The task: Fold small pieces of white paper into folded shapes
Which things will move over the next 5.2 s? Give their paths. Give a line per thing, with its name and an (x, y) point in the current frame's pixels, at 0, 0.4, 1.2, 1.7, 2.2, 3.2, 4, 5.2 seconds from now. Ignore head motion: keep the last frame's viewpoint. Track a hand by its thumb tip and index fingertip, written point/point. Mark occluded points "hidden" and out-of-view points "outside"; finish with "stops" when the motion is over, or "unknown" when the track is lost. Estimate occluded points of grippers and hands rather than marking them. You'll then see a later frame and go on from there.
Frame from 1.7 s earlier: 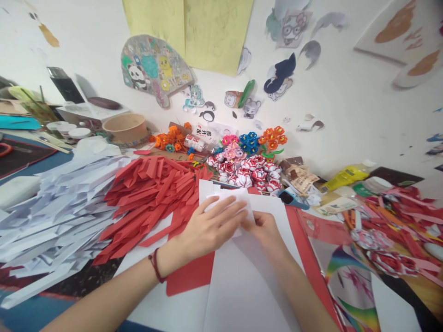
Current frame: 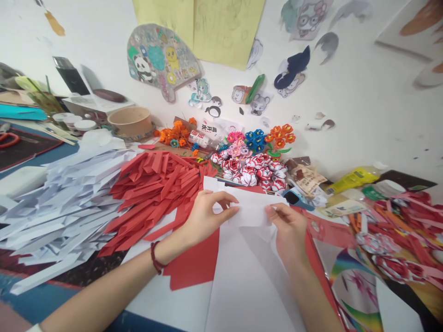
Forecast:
small white paper sheet: (252, 211) (251, 210) (254, 220) (254, 219) (252, 220) (245, 211) (245, 216) (237, 232)
left hand: (239, 208)/(237, 205) (234, 203)/(232, 202) (238, 207)/(236, 213) (243, 216)/(239, 218) (241, 221)/(237, 223) (232, 200)/(222, 189) (234, 207)/(238, 194) (239, 212)/(245, 209)
right hand: (266, 207)/(266, 212) (266, 207)/(267, 213) (272, 206)/(270, 209) (269, 206)/(266, 208) (262, 206)/(272, 190) (258, 210)/(256, 222) (255, 210)/(255, 224) (250, 216)/(246, 227)

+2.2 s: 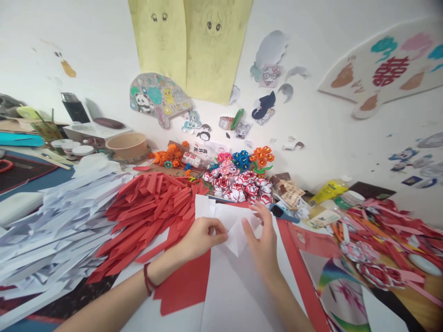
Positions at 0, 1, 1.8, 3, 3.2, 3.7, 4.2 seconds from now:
small white paper sheet: (239, 233) (233, 225) (232, 230) (225, 246) (220, 259) (221, 263) (219, 264)
left hand: (229, 235)/(226, 238) (220, 216)/(212, 206) (222, 222)/(226, 210) (226, 227)/(232, 223) (228, 224)/(228, 229) (230, 227)/(229, 233) (229, 230)/(228, 235)
right hand: (246, 220)/(255, 205) (243, 223)/(243, 235) (241, 224)/(242, 238) (236, 229)/(234, 241) (233, 233)/(238, 249) (233, 234)/(243, 250) (232, 235)/(241, 251)

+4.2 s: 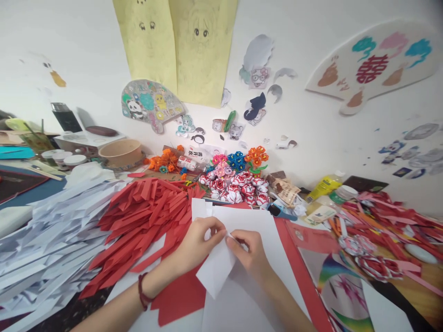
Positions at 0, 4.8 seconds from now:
small white paper sheet: (217, 267) (211, 260)

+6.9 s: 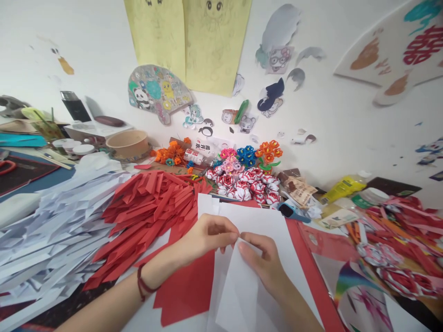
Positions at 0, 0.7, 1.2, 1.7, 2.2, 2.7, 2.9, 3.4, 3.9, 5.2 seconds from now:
small white paper sheet: (237, 293) (238, 289) (232, 284) (231, 279) (221, 277) (227, 254) (228, 255) (245, 242) (252, 235) (230, 256)
left hand: (240, 237)/(239, 242) (240, 236)/(239, 240) (236, 237)/(237, 241) (239, 231)/(236, 238) (234, 234)/(233, 240) (232, 229)/(233, 235) (231, 234)/(235, 239) (224, 236)/(227, 241) (211, 222)/(213, 225) (234, 234)/(236, 242)
right hand: (238, 241)/(238, 260) (240, 239)/(245, 258) (237, 239)/(246, 257) (238, 237)/(246, 254) (233, 238)/(243, 255) (239, 230)/(238, 238) (240, 230)/(237, 235) (260, 227)/(258, 232) (275, 223)/(273, 226) (241, 230)/(238, 236)

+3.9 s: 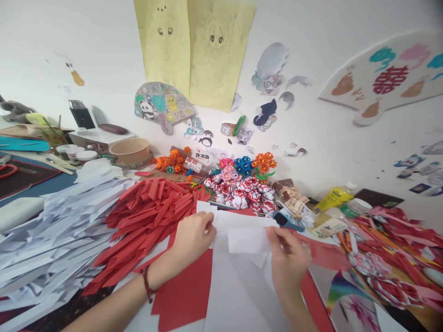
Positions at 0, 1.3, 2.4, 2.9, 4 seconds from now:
small white paper sheet: (248, 241) (227, 261) (227, 263) (236, 252) (233, 255)
left hand: (210, 228)/(211, 231) (231, 240)/(232, 247) (230, 243)/(231, 249) (222, 243)/(225, 248) (223, 247)/(228, 252)
right hand: (269, 229)/(267, 233) (238, 236)/(235, 242) (235, 239)/(232, 248) (248, 236)/(245, 244) (242, 238)/(239, 240)

